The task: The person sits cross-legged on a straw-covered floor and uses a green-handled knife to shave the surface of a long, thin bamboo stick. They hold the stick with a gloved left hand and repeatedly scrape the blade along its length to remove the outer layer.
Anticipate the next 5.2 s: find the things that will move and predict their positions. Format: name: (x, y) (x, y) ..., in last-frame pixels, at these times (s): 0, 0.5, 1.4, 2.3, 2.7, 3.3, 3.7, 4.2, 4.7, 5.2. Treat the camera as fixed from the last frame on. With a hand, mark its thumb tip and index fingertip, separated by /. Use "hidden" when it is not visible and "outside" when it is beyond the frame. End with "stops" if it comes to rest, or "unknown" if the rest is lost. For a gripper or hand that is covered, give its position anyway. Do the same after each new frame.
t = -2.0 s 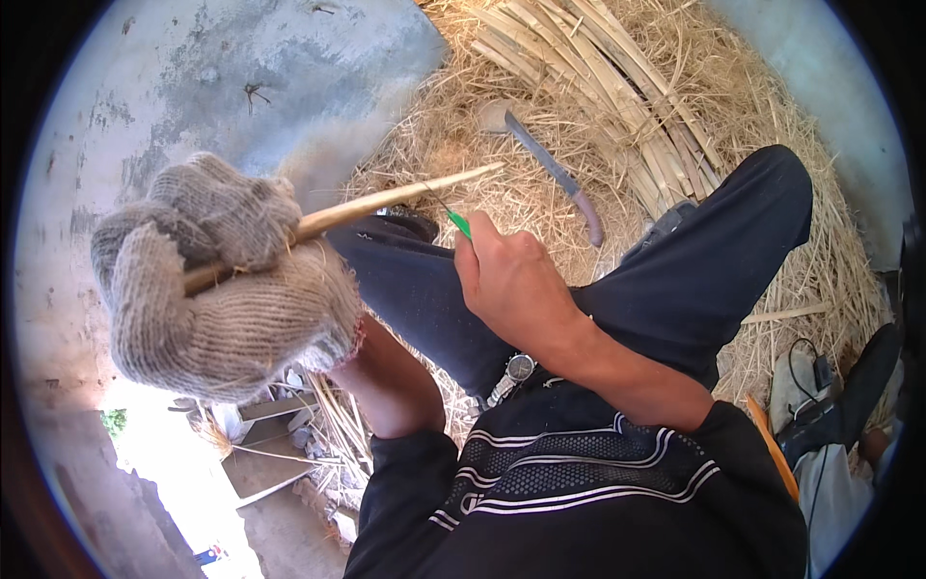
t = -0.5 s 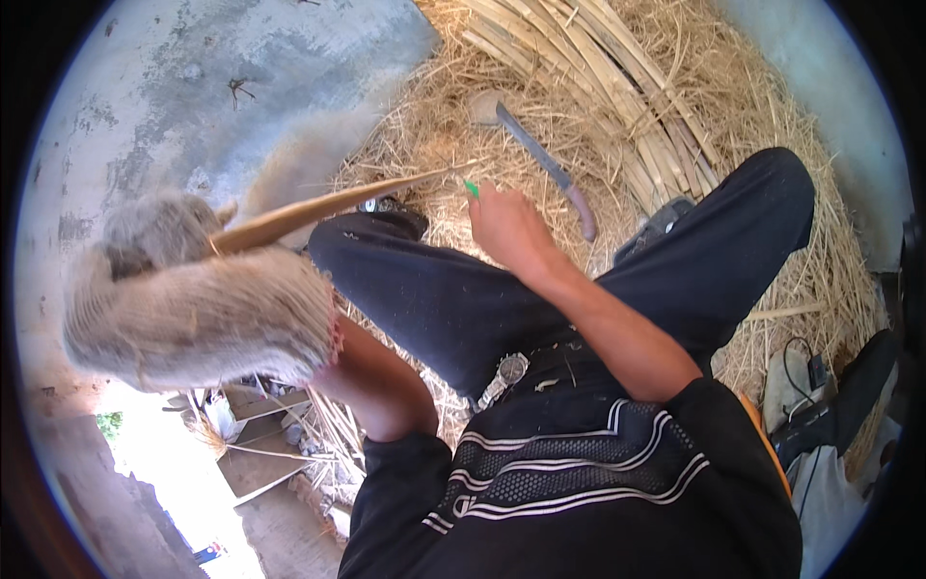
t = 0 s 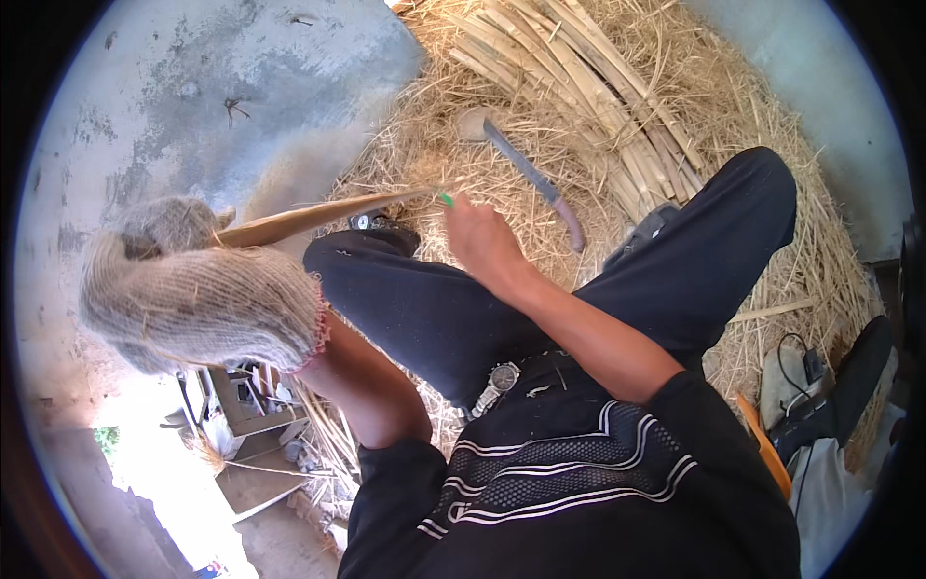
long thin bamboo stick: (330, 211) (338, 187) (334, 184) (339, 190) (333, 193) (328, 200) (332, 182) (345, 202) (360, 198) (345, 187)
green-handled utility knife: (447, 200) (406, 204) (478, 189) (395, 215) (398, 210) (423, 192) (488, 178) (409, 217) (428, 208) (416, 202)
left hand: (103, 228)/(132, 218) (107, 236)/(146, 260) (93, 230)/(126, 218) (101, 238)/(128, 235) (95, 239)/(123, 232) (98, 247)/(125, 237) (100, 228)/(104, 233) (104, 256)/(119, 245) (92, 257)/(128, 218) (117, 228)/(133, 223)
right hand: (476, 211)/(486, 212) (424, 217)/(442, 219) (467, 218)/(478, 215) (399, 235)/(419, 234) (418, 223)/(434, 222) (437, 211)/(448, 211) (481, 197)/(492, 201) (415, 240)/(435, 243) (434, 227)/(450, 228) (436, 223)/(451, 230)

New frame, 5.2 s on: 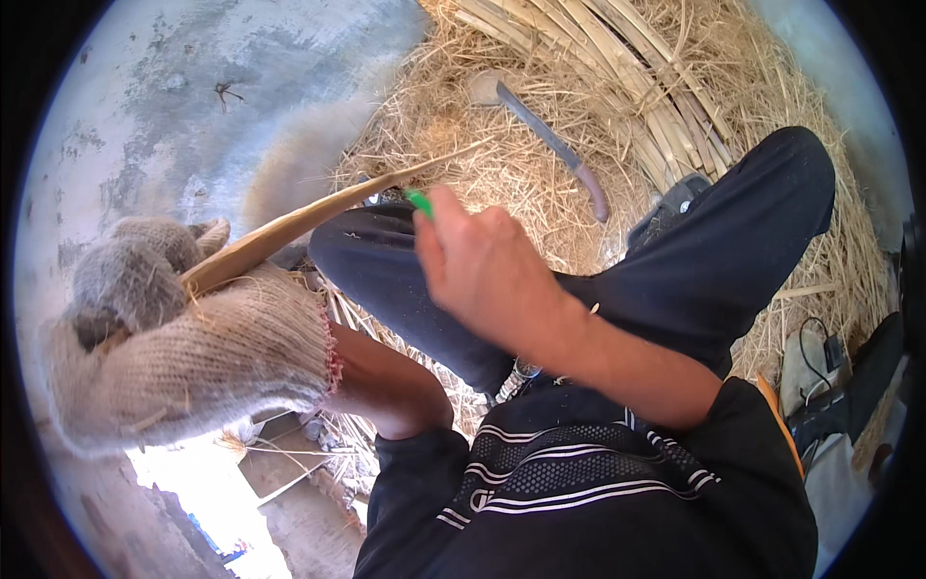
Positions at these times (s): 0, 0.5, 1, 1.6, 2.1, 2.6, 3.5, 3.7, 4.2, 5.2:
long thin bamboo stick: (327, 208) (331, 205) (325, 216) (261, 170) (275, 69) (285, 76) (299, 283) (292, 305) (354, 348) (407, 344)
green-handled utility knife: (417, 200) (417, 210) (429, 193) (535, 175) (493, 114) (482, 124) (445, 235) (505, 210) (395, 420) (410, 391)
left hand: (87, 318)/(106, 295) (95, 286)/(103, 295) (102, 276)/(105, 264) (96, 197)/(94, 200) unknown
right hand: (440, 222)/(458, 227) (431, 226)/(455, 234) (433, 208)/(450, 213) (533, 184)/(541, 186) (485, 118)/(490, 138) (475, 130)/(481, 149) (444, 267)/(462, 258) (499, 234)/(515, 237) (418, 447)/(426, 427) (437, 422)/(463, 404)

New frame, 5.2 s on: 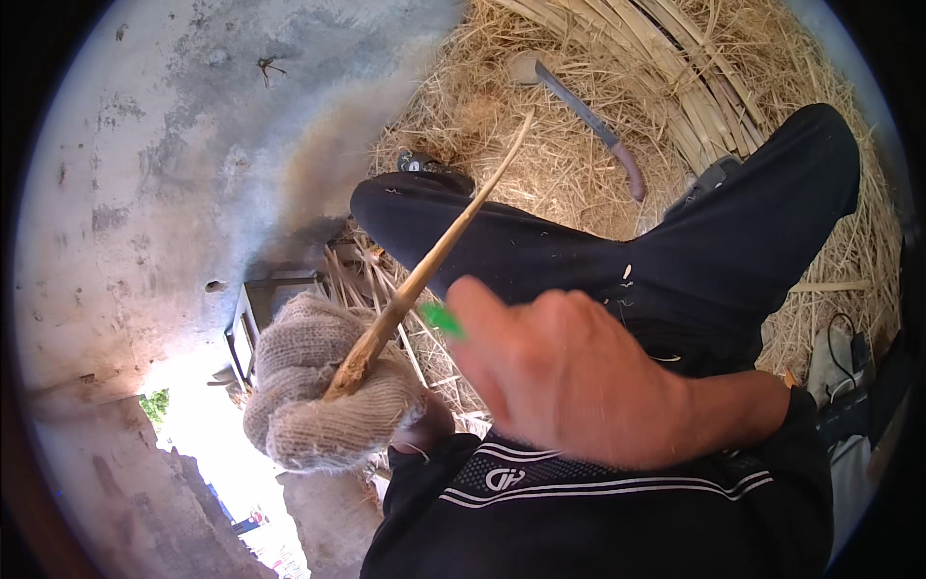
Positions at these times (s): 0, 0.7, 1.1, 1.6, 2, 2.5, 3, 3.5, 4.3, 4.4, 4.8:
long thin bamboo stick: (437, 253) (444, 219) (442, 210) (447, 222) (437, 222) (438, 213) (410, 220) (387, 218) (403, 202) (402, 185) (391, 199)
green-handled utility knife: (437, 317) (494, 246) (449, 271) (486, 206) (443, 274) (453, 236) (452, 276) (467, 218) (508, 203) (538, 197) (563, 191)
left hand: (310, 402)/(347, 356) (353, 308)/(335, 305) (351, 277)/(359, 305) (386, 302)/(338, 294) (354, 288)/(320, 301) (347, 293)/(307, 314) (355, 307)/(340, 296) (371, 339)/(323, 315) (383, 323)/(315, 323) (360, 291)/(307, 301) (261, 321)/(276, 322)
right hand: (462, 352)/(489, 333) (505, 276)/(529, 264) (454, 298)/(475, 282) (482, 241)/(507, 233) (460, 290)/(482, 282) (456, 257)/(479, 253) (457, 269)/(483, 264) (466, 255)/(487, 254) (506, 225)/(528, 223) (529, 203)/(548, 203) (551, 208)/(568, 218)

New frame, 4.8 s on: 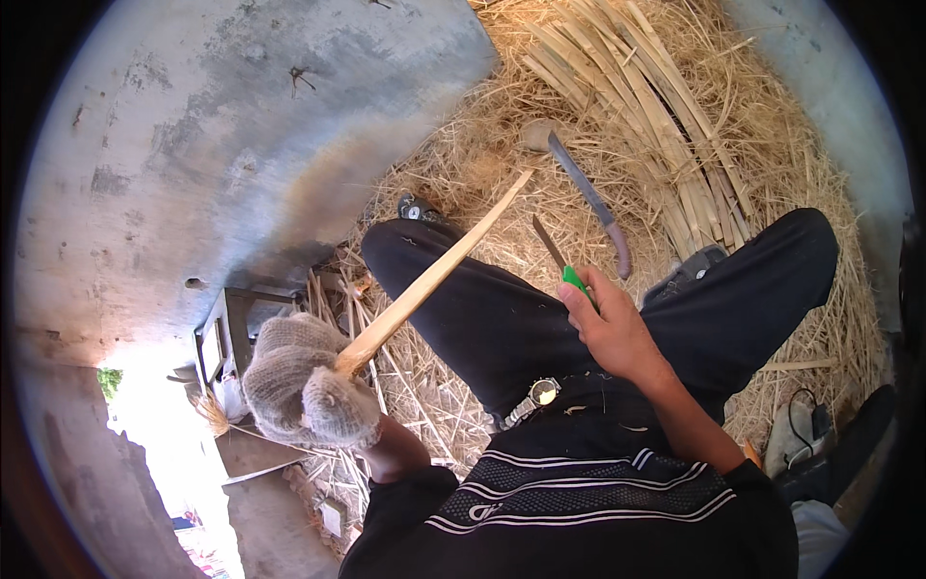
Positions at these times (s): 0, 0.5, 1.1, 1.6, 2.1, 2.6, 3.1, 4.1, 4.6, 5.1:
long thin bamboo stick: (438, 271) (318, 291) (416, 304) (443, 297) (436, 283) (407, 264) (409, 260) (452, 238) (445, 240) (452, 224)
green-handled utility knife: (570, 275) (533, 308) (495, 344) (470, 359) (477, 274) (410, 306) (436, 267) (453, 291) (437, 291) (511, 244)
left hand: (297, 363)/(302, 361) (139, 547)/(160, 528) (444, 429)/(396, 417) (429, 409)/(390, 369) (403, 353)/(363, 346) (337, 327)/(306, 339) (335, 324)/(338, 341) (423, 356)/(365, 321) (442, 368)/(380, 310) (418, 343)/(361, 302)
right hand: (557, 290)/(568, 299) (528, 318)/(545, 330) (494, 363)/(499, 356) (469, 350)/(494, 345) (472, 291)/(494, 287) (432, 322)/(437, 299) (442, 282)/(466, 279) (457, 305)/(484, 303) (460, 279)/(484, 278) (507, 254)/(524, 255)

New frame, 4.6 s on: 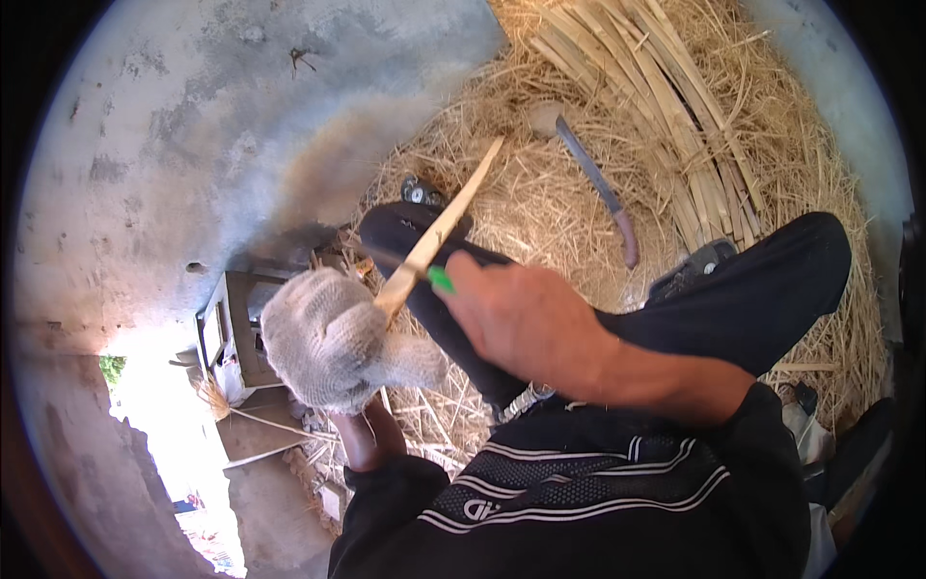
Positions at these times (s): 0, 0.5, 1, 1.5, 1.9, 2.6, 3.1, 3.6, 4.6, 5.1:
long thin bamboo stick: (444, 226) (452, 208) (435, 216) (427, 220) (421, 223) (446, 225) (449, 216) (434, 203) (425, 199) (413, 212)
green-handled utility knife: (437, 278) (517, 228) (446, 245) (452, 228) (428, 252) (455, 293) (464, 249) (463, 224) (553, 198) (425, 237)
left hand: (438, 362)/(373, 300) (413, 336)/(354, 290) (318, 288)/(318, 295) (318, 299)/(332, 304) (316, 285)/(301, 293) (396, 358)/(371, 327) (412, 333)/(365, 310) (385, 315)/(339, 286) (372, 283)/(339, 272) (295, 266)/(314, 281)
right hand: (461, 265)/(486, 264) (512, 238)/(530, 240) (450, 269)/(467, 263) (455, 241)/(475, 243) (436, 253)/(453, 253) (465, 302)/(489, 295) (469, 257)/(489, 255) (454, 244)/(474, 247) (547, 205)/(555, 211) (430, 254)/(446, 250)

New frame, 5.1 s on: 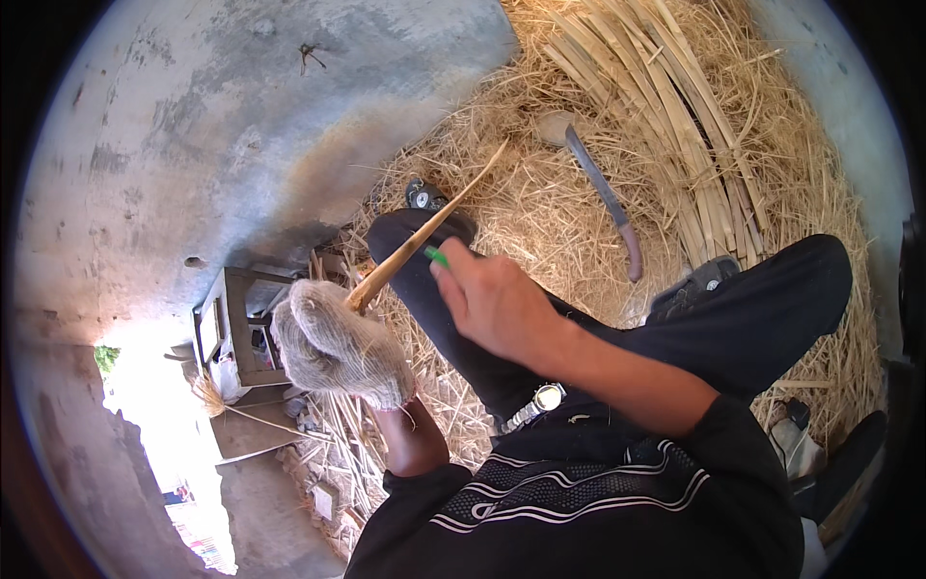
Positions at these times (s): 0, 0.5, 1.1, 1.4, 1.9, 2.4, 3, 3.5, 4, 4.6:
long thin bamboo stick: (425, 232) (410, 232) (405, 215) (390, 234) (386, 236) (379, 238) (370, 233) stops
green-handled utility knife: (434, 255) (444, 224) (478, 193) (446, 214) (446, 227) (430, 227) (406, 251) (417, 218) (414, 228) (424, 225)
left hand: (304, 283)/(322, 298) (265, 287)/(310, 299) (245, 278)/(283, 277) (225, 304)/(274, 306) (220, 281)/(249, 285) (226, 288)/(227, 282) (237, 291)/(195, 274) (239, 275)/(222, 274) (206, 275)/(230, 275) (194, 268)/(212, 265)
right hand: (439, 273)/(454, 269) (449, 237)/(462, 233) (471, 205)/(486, 204) (453, 231)/(459, 218) (449, 261)/(465, 257) (452, 237)/(468, 233) (435, 259)/(448, 254) (427, 234)/(447, 232) (439, 243)/(460, 243) (446, 230)/(461, 227)

